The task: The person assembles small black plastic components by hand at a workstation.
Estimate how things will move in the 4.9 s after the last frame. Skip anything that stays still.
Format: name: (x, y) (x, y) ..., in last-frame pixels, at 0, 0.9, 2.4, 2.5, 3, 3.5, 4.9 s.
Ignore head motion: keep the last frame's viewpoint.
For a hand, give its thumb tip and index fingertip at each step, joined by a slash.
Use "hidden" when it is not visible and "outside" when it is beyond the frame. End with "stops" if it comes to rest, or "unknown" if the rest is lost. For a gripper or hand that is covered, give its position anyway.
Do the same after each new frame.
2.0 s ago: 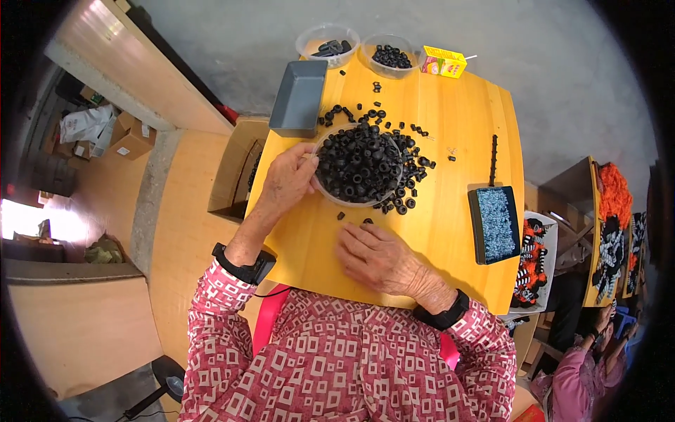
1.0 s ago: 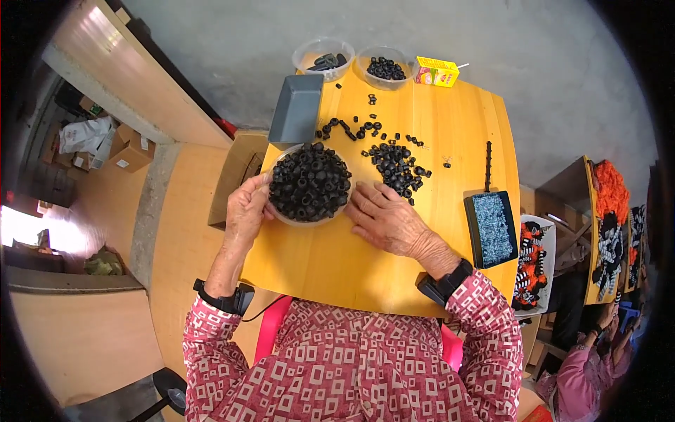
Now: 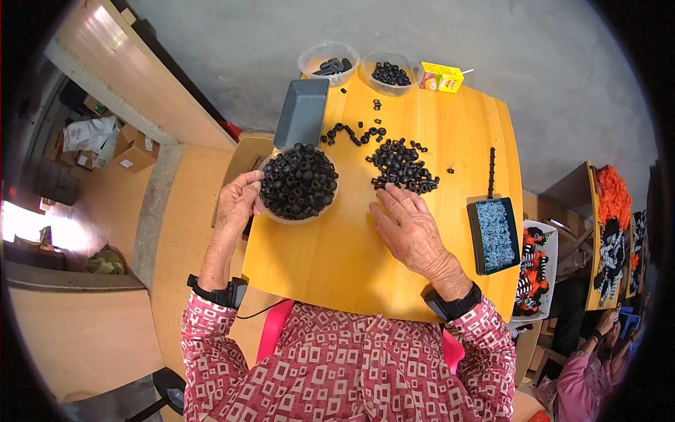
round black plastic cap: hidden hidden (408, 246) (409, 247) (403, 233) (395, 227) (415, 287)
small metal screw: (450, 165) (450, 165) (450, 165) (450, 165) (433, 158) (415, 152) (421, 280)
left hand: (258, 182)/(265, 176) (252, 192)/(236, 169) (398, 237)/(405, 232) (400, 237)/(407, 231) (398, 232)/(406, 226) (391, 228)/(397, 219) (416, 278)/(420, 277)
right hand: (387, 228)/(378, 204) (474, 257)/(479, 241) (406, 253)/(412, 240) (412, 252)/(417, 237) (436, 149)/(439, 145) (422, 160)/(425, 158) (427, 294)/(432, 289)

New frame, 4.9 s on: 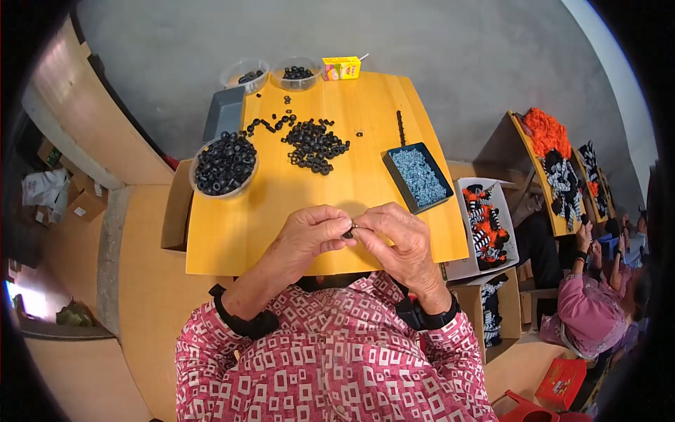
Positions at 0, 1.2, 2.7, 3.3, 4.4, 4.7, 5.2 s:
round black plastic cap: (348, 232) (336, 242) hidden hidden hidden hidden hidden
left hand: (345, 220)/(351, 222) (337, 229)/(342, 226) (335, 226)/(339, 233) (344, 234)/(346, 232) (334, 230)/(335, 226) (338, 223)/(340, 220) (340, 229)/(347, 228)
right hand: (361, 232)/(362, 223) (350, 238)/(353, 230) (347, 237)/(346, 227) (352, 235)/(350, 227) (347, 236)/(341, 225) (354, 230)/(348, 223) (352, 232)/(351, 220)

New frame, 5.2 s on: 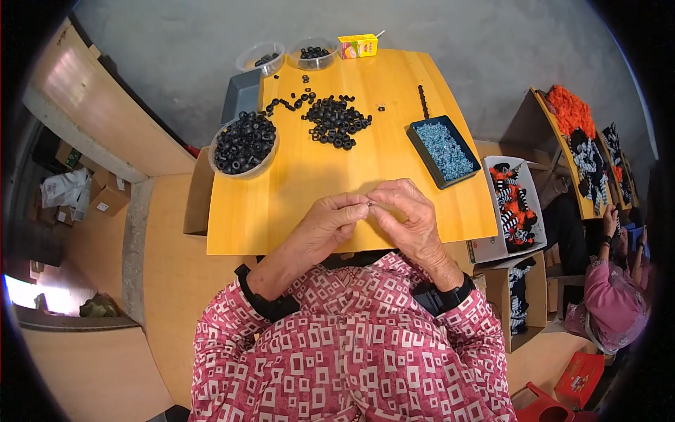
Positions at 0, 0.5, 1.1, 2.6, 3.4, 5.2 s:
round black plastic cap: hidden hidden (355, 206) (371, 210) (377, 215) (318, 185)
small metal screw: (370, 204) (381, 197) (394, 188) (376, 207) (380, 218) (320, 185)
left hand: (363, 205)/(370, 204) (365, 204)/(371, 213) (364, 207)/(374, 194) (371, 218)/(376, 206) (372, 219)/(378, 210) (309, 187)/(320, 181)
right hand: (376, 208)/(374, 195) (377, 211)/(376, 200) (400, 194)/(401, 189) (387, 218)/(383, 209) (388, 222)/(386, 213) (392, 112)/(385, 107)

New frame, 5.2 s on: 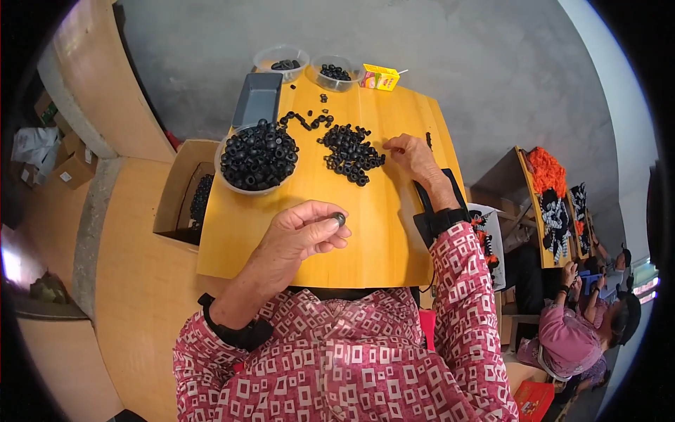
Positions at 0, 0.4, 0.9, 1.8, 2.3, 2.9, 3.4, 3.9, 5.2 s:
round black plastic cap: (339, 219) (347, 222) (363, 210) (377, 219) (373, 224) (374, 225) (377, 231) (391, 250) (387, 257)
small black plastic ring nut: hidden (392, 161) (384, 226) (388, 229) (387, 232) (386, 236) (388, 242) (404, 249) (398, 259)
small metal screw: (341, 219) (349, 222) (364, 209) (379, 219) (374, 224) (376, 226) hidden hidden hidden
left hand: (331, 220)/(340, 215) (343, 223)/(350, 219) (360, 214)/(364, 206) (375, 227)/(377, 215) (373, 233)/(375, 219) (374, 234)/(375, 223) (375, 238)/(379, 228) (386, 253)/(392, 248) (383, 256)/(387, 252)
right hand: (396, 152)/(390, 145) (391, 161)/(388, 156) (387, 232)/(391, 222) (387, 234)/(393, 224) (386, 238)/(388, 228) (386, 243)/(390, 231) (391, 248)/(395, 238) (407, 255)/(408, 246) (402, 264)/(403, 254)

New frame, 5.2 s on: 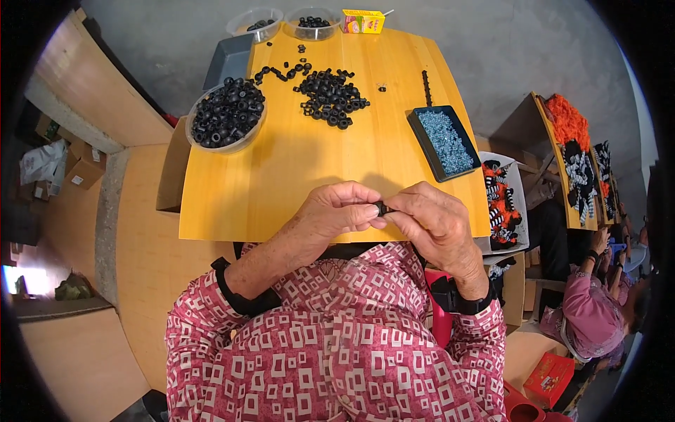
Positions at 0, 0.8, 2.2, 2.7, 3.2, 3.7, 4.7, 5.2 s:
right hand: (393, 216)/(394, 204) (399, 215)/(400, 202) (390, 224)/(390, 213) (385, 223)/(387, 210) (390, 226)/(386, 216) (388, 226)/(392, 215) (389, 222)/(389, 205) (397, 218)/(395, 205)

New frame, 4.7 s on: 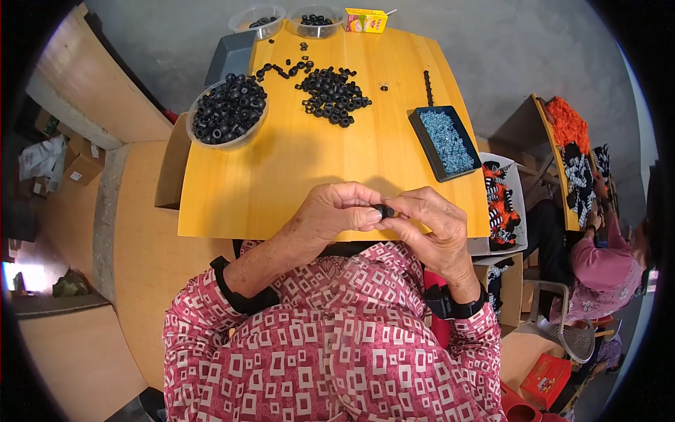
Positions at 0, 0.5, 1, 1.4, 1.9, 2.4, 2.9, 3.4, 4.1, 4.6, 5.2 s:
round black plastic cap: (381, 211) (382, 211) (383, 213) (383, 211) (380, 213) (379, 216) (380, 216) (381, 232) (383, 213) stops
left hand: (375, 214)/(383, 204) (378, 213)/(386, 205) (377, 213)/(385, 208) (374, 211)/(384, 206) (374, 213)/(380, 207) (373, 216)/(379, 208) (375, 218)/(381, 209) (378, 232)/(388, 230) (377, 214)/(384, 213) stops
right hand: (390, 221)/(391, 203) (398, 217)/(396, 203) (397, 215)/(396, 204) (397, 217)/(398, 206) (394, 218)/(392, 204) (396, 227)/(388, 208) (394, 224)/(390, 207) (401, 244)/(391, 228) (395, 220)/(391, 203) (393, 219)/(388, 208) (392, 221)/(396, 208)

